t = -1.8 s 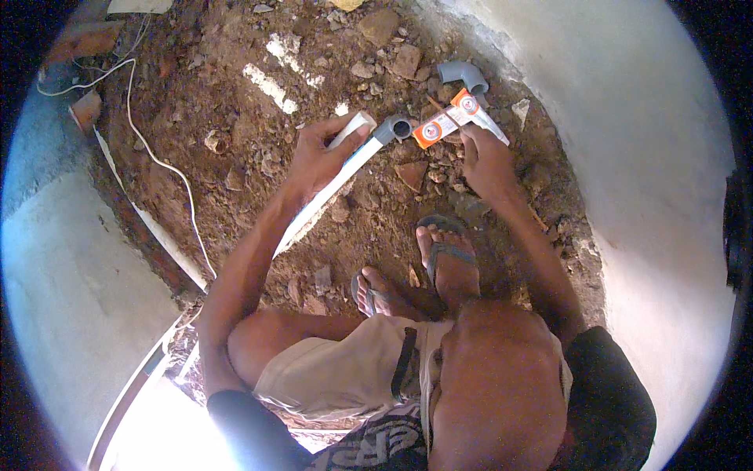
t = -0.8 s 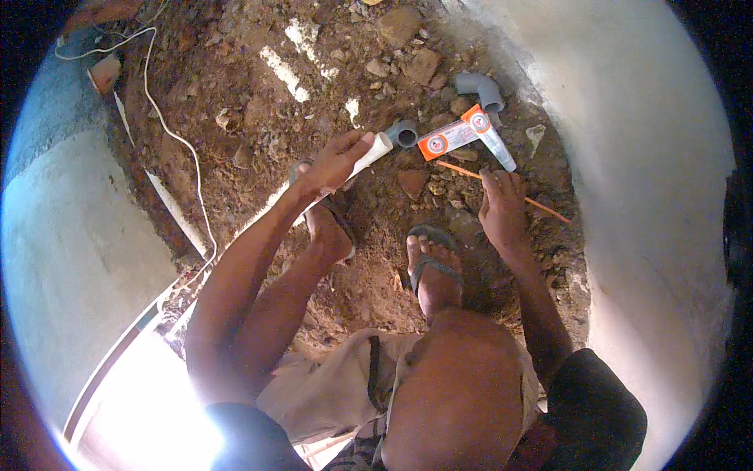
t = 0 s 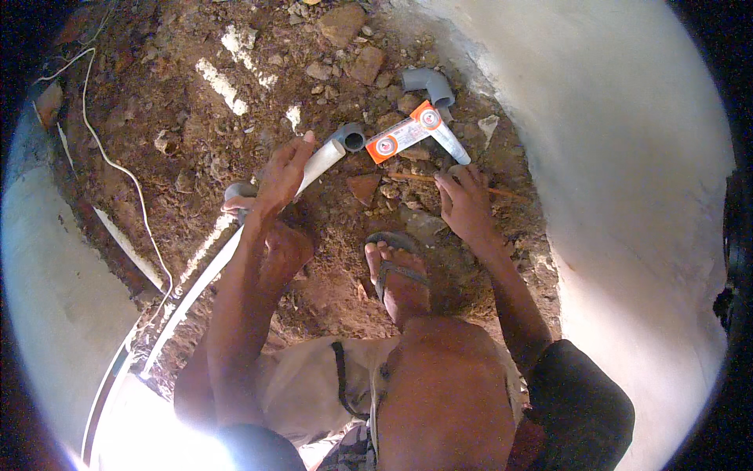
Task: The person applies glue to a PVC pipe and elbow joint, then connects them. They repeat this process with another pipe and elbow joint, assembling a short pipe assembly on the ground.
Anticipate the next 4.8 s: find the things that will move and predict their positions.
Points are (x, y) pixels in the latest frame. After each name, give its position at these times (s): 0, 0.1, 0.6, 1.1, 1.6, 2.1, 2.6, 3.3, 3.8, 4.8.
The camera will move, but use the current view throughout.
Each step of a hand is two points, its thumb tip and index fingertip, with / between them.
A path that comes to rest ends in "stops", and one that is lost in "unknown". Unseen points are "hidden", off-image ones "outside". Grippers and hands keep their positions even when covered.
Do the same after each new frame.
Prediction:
orange hacksaw blade: (459, 184) (442, 176) stops
white and orange glue tube: (442, 133) (442, 133) (439, 128) (422, 114) (383, 109) (306, 146) (368, 169) (361, 189) (356, 183) (375, 164)
small white tube cap: (462, 159) (462, 159) (458, 149) (451, 156) (359, 162) (361, 173) (403, 167) (396, 170) (414, 150) (408, 149)
left hand: (311, 135)/(309, 150) (314, 132)/(313, 144) (307, 130)/(309, 137) (301, 139)/(296, 134) (376, 143)/(356, 128) (297, 142)/(310, 128) (379, 192)/(370, 154) (382, 200)/(379, 181) (375, 191)/(380, 172) (395, 176)/(375, 158)
right hand: (442, 188)/(442, 178) (438, 183)/(441, 173) (442, 141)/(451, 126) (432, 130)/(427, 125) (394, 118)/(378, 109) (368, 164)/(347, 171) (398, 172)/(392, 165) (402, 185)/(393, 166) (416, 157)/(408, 140) (413, 164)/(405, 136)

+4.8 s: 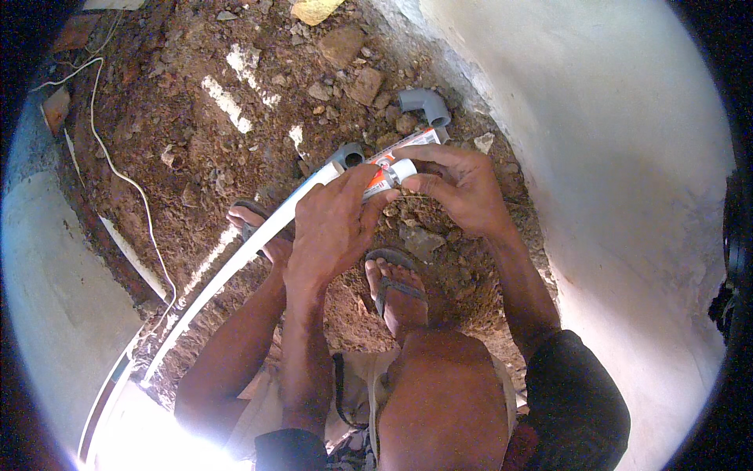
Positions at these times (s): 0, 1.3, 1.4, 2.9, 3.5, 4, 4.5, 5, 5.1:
white and orange glue tube: (372, 185) (388, 174) (391, 172) (299, 165) (447, 150) (481, 161) (488, 147) (435, 107) (419, 106)
small white tube cap: (404, 170) (402, 166) (406, 164) (432, 163) (437, 165) stops
grey PVC elbow joint: (427, 102) (427, 102) (427, 102) (427, 102) (427, 102) (434, 108) (393, 71) (288, 62) (274, 60)
left hand: (391, 196)/(372, 178) (381, 186)/(374, 179) (382, 184)/(377, 177) (296, 165)/(283, 145) (453, 142)/(446, 131) (420, 107)/(432, 85) (411, 76)/(392, 57) (301, 49)/(287, 45) (291, 49)/(273, 44)
right hand: (408, 184)/(401, 158) (408, 178)/(398, 160) (410, 175)/(400, 160) (435, 171)/(441, 159) (470, 174)/(454, 150) (497, 177)/(493, 166) (509, 152)/(503, 142) (440, 115)/(434, 104) (419, 113)/(421, 96)

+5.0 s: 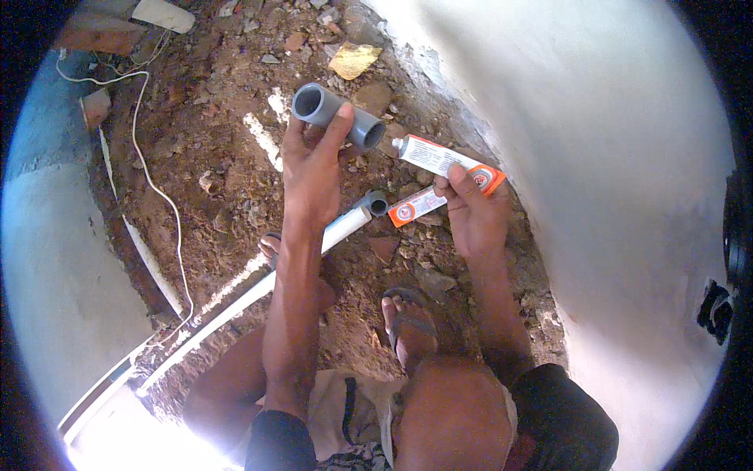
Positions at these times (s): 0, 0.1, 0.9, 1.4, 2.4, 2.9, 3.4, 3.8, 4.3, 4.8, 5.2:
white and orange glue tube: (449, 162) (436, 161) (441, 154) (440, 150) (418, 151) (413, 150) (411, 149) (406, 141) (414, 135) (408, 120) (400, 109)
grey PVC elbow joint: (334, 118) (324, 116) (340, 121) (339, 120) (321, 115) (317, 113) (318, 111) (318, 111) (304, 89) (261, 64) (252, 56)
left hand: (345, 109)/(332, 102) (338, 109)/(322, 101) (356, 106)/(342, 100) (351, 100)/(348, 103) (328, 95)/(323, 97) (329, 83)/(322, 80) (326, 78)/(323, 85) (318, 79)/(325, 96) (307, 87)/(306, 71) (277, 87)/(255, 30) (269, 91)/(232, 25)
right hand: (453, 169)/(449, 159) (436, 167)/(438, 153) (437, 159)/(445, 143) (438, 156)/(443, 142) (419, 156)/(418, 143) (410, 158)/(416, 138) (407, 154)/(414, 135) (421, 144)/(408, 134) (433, 141)/(417, 127) (418, 129)/(408, 111) (398, 118)/(409, 93)

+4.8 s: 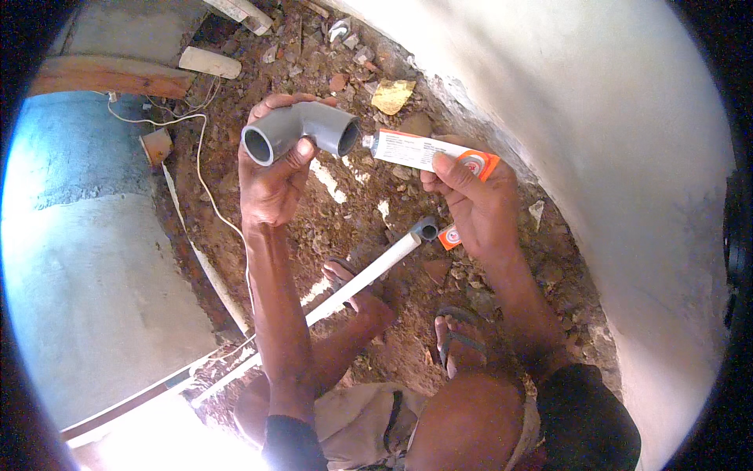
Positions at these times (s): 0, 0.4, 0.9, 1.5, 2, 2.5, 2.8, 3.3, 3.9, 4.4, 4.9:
white and orange glue tube: (429, 154) (415, 149) (415, 151) (411, 152) (409, 169) (395, 173) (402, 176) (392, 180) (391, 171) (401, 147) (419, 139)
grey PVC elbow joint: (300, 124) (291, 119) (298, 122) (304, 128) (298, 130) (283, 130) (285, 129) (288, 127) (287, 128) (295, 125) (298, 135)
left hand: (314, 144)/(289, 96) (308, 147)/(270, 96) (317, 145)/(280, 100) (323, 148)/(289, 105) (318, 162)/(275, 107) (303, 164)/(251, 114) (302, 155)/(255, 115) (305, 150)/(266, 110) (305, 147)/(264, 111) (308, 139)/(276, 108) (288, 123)/(295, 118)
right hand: (437, 161)/(430, 146) (413, 157)/(423, 133) (412, 157)/(419, 135) (420, 152)/(410, 142) (406, 177)/(414, 153) (393, 182)/(400, 157) (403, 185)/(408, 157) (397, 190)/(400, 161) (403, 181)/(405, 154) (413, 152)/(404, 138) (422, 143)/(423, 125)

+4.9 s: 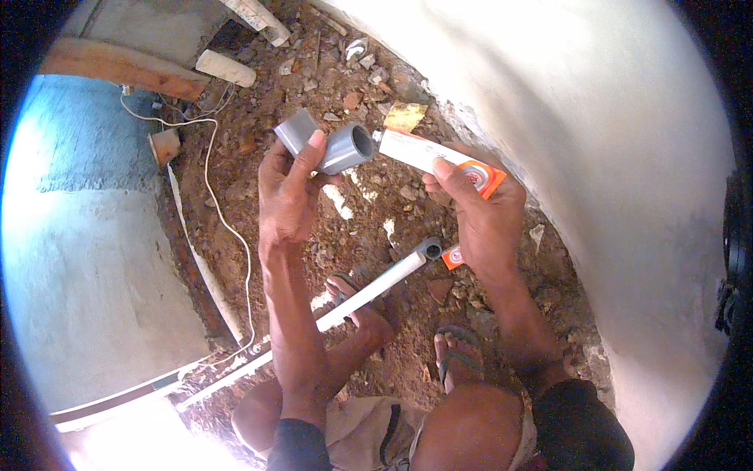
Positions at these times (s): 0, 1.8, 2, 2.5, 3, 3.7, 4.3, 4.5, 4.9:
white and orange glue tube: (438, 161) (454, 262) (461, 263) (537, 262) (549, 272) (545, 269) (527, 262) (483, 261) (459, 265)
grey PVC elbow joint: (322, 148) (348, 237) (355, 243) (442, 246) (466, 249) (462, 255) (456, 252) stops
left hand: (315, 136)/(319, 132) (337, 234)/(350, 228) (346, 241)/(352, 234) (446, 240)/(433, 237) (472, 246)/(446, 247) (465, 253)/(434, 244) (458, 271)/(433, 255) (411, 286)/(394, 268) (399, 286)/(388, 274)
right hand: (441, 166)/(441, 149) (452, 267)/(455, 254) (460, 267)/(461, 255) (549, 266)/(540, 247) (561, 278)/(555, 262) (557, 272)/(551, 258) (534, 265)/(528, 256) (486, 265)/(483, 256) (457, 270)/(462, 259)

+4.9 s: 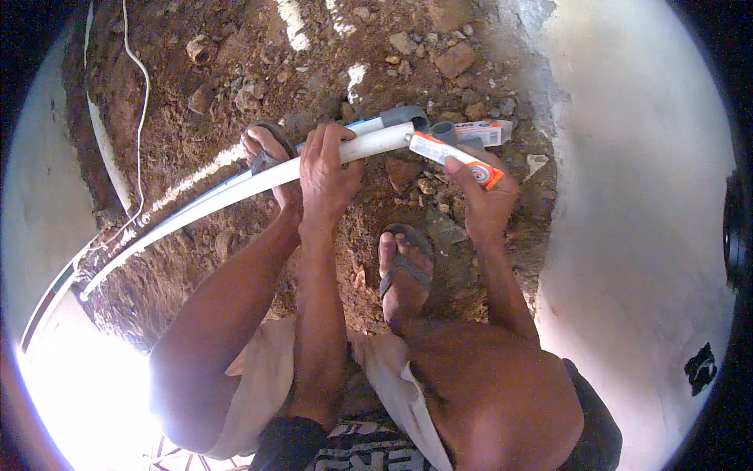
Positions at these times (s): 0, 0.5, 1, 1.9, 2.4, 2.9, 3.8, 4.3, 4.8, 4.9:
plain white PVC pipe: (231, 195) (237, 194) (241, 192) (242, 193) (244, 193) (242, 192) (246, 183) (250, 182) (254, 180) (257, 178)
white and orange glue tube: (454, 159) (447, 164) (449, 169) (452, 170) (456, 164) (450, 155) (438, 104) (404, 118) stops
left hand: (355, 157)/(348, 137) (354, 160)/(348, 139) (355, 160)/(350, 138) (353, 159)/(349, 140) (358, 165)/(356, 141) (352, 161)/(355, 140) (366, 159)/(362, 129) (363, 156)/(363, 129) (368, 152)/(364, 131) (369, 151)/(363, 131)
right hand: (451, 164)/(459, 152) (444, 172)/(452, 154) (450, 178)/(455, 161) (451, 179)/(457, 163) (455, 174)/(459, 155) (449, 165)/(452, 145) (433, 112)/(438, 92) (416, 103)/(418, 82) (412, 97)/(418, 77) (411, 98)/(416, 77)

